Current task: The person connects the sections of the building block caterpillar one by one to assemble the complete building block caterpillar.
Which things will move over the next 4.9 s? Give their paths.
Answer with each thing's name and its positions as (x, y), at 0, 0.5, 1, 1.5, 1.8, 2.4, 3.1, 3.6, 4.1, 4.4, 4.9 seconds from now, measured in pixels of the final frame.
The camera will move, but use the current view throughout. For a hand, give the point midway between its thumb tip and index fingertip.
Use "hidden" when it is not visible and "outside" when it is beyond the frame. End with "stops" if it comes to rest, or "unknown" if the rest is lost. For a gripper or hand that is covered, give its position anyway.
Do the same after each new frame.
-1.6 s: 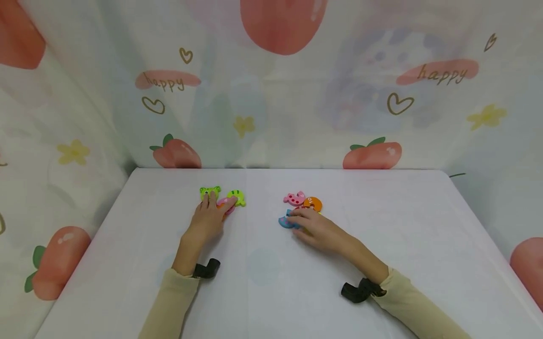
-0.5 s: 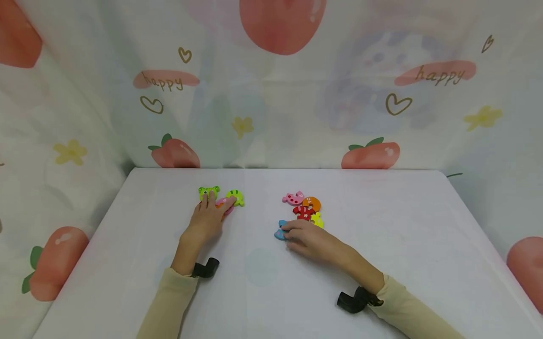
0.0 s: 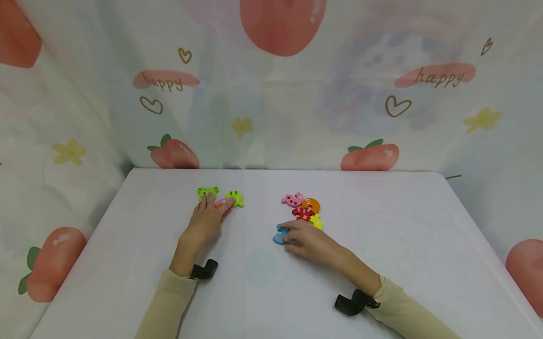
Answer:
blue caterpillar block: (282, 234) (283, 233) (281, 233) (276, 232) (275, 231) (254, 212) (242, 203) stops
right hand: (293, 246) (292, 244) (288, 241) (283, 238) (283, 237) (261, 212) (250, 202) (250, 203) (250, 205) (255, 212) (295, 227)

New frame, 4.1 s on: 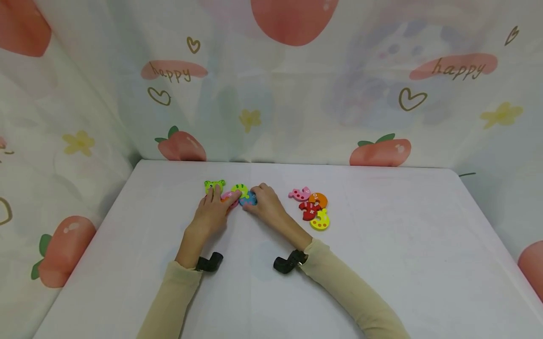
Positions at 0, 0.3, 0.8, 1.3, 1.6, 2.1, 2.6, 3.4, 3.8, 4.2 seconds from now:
left hand: (245, 199) (247, 199) (254, 198) (258, 197) stops
right hand: (257, 199) (262, 207) (302, 222) (328, 218) (331, 223) (333, 219) (330, 221) (331, 228) (331, 231) (328, 226)

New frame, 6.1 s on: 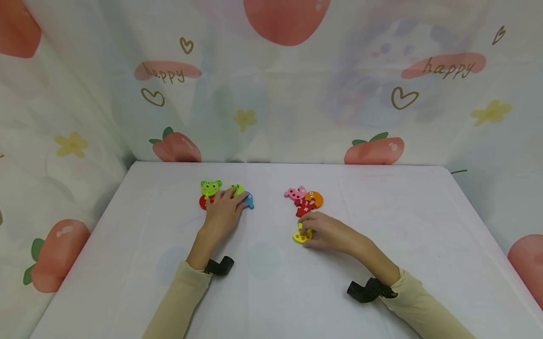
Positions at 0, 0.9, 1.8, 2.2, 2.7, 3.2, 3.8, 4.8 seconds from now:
yellow caterpillar block: (302, 234) (296, 241) (291, 241) (288, 240) (287, 240) (287, 240) (286, 240) (252, 206)
right hand: (313, 242) (306, 248) (302, 249) (301, 249) (302, 249) (301, 250) (299, 249) (263, 214)

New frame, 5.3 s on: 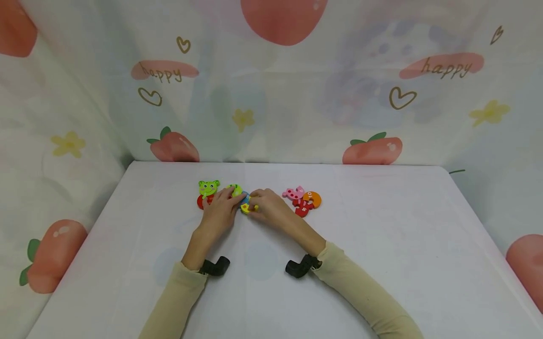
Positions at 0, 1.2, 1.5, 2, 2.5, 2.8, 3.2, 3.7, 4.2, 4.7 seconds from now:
red caterpillar block: (302, 207) (302, 207) (302, 207) (299, 210) (296, 213) stops
right hand: (260, 214) (274, 215) (293, 206) (308, 218) (304, 221) (302, 223) (301, 221) (300, 221) (300, 220) (299, 215)

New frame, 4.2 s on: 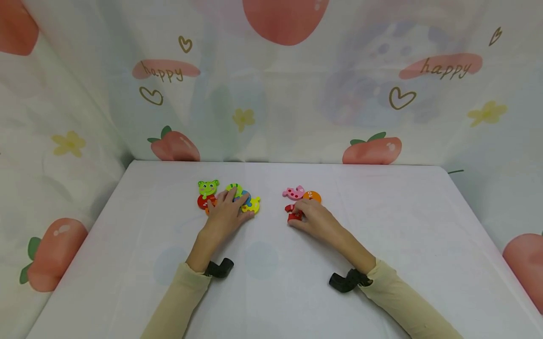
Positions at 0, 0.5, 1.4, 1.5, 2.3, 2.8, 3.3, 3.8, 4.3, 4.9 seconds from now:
red caterpillar block: (294, 213) (294, 212) (283, 205) (274, 199) (260, 197) stops
right hand: (300, 219) (300, 214) (288, 207) (279, 202) (267, 200) (280, 181) (304, 187) (304, 193) (302, 196) (298, 198)

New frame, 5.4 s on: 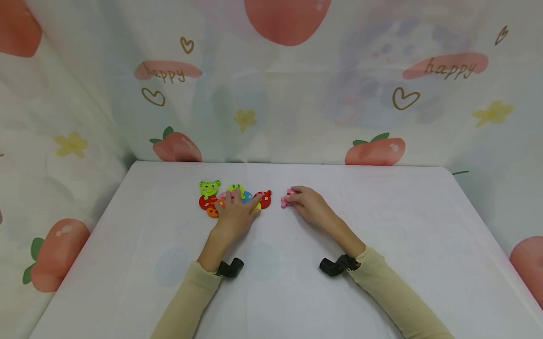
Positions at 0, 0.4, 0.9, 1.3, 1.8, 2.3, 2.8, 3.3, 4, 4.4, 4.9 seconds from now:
pink spotted caterpillar block: (288, 198) (286, 200) (283, 198) (284, 198) (284, 198) (284, 199) (284, 198) (273, 190) stops
right hand: (297, 202) (292, 209) (292, 209) (291, 209) (293, 208) (293, 208) (292, 205) (281, 191) (279, 192) (280, 194) (304, 204)

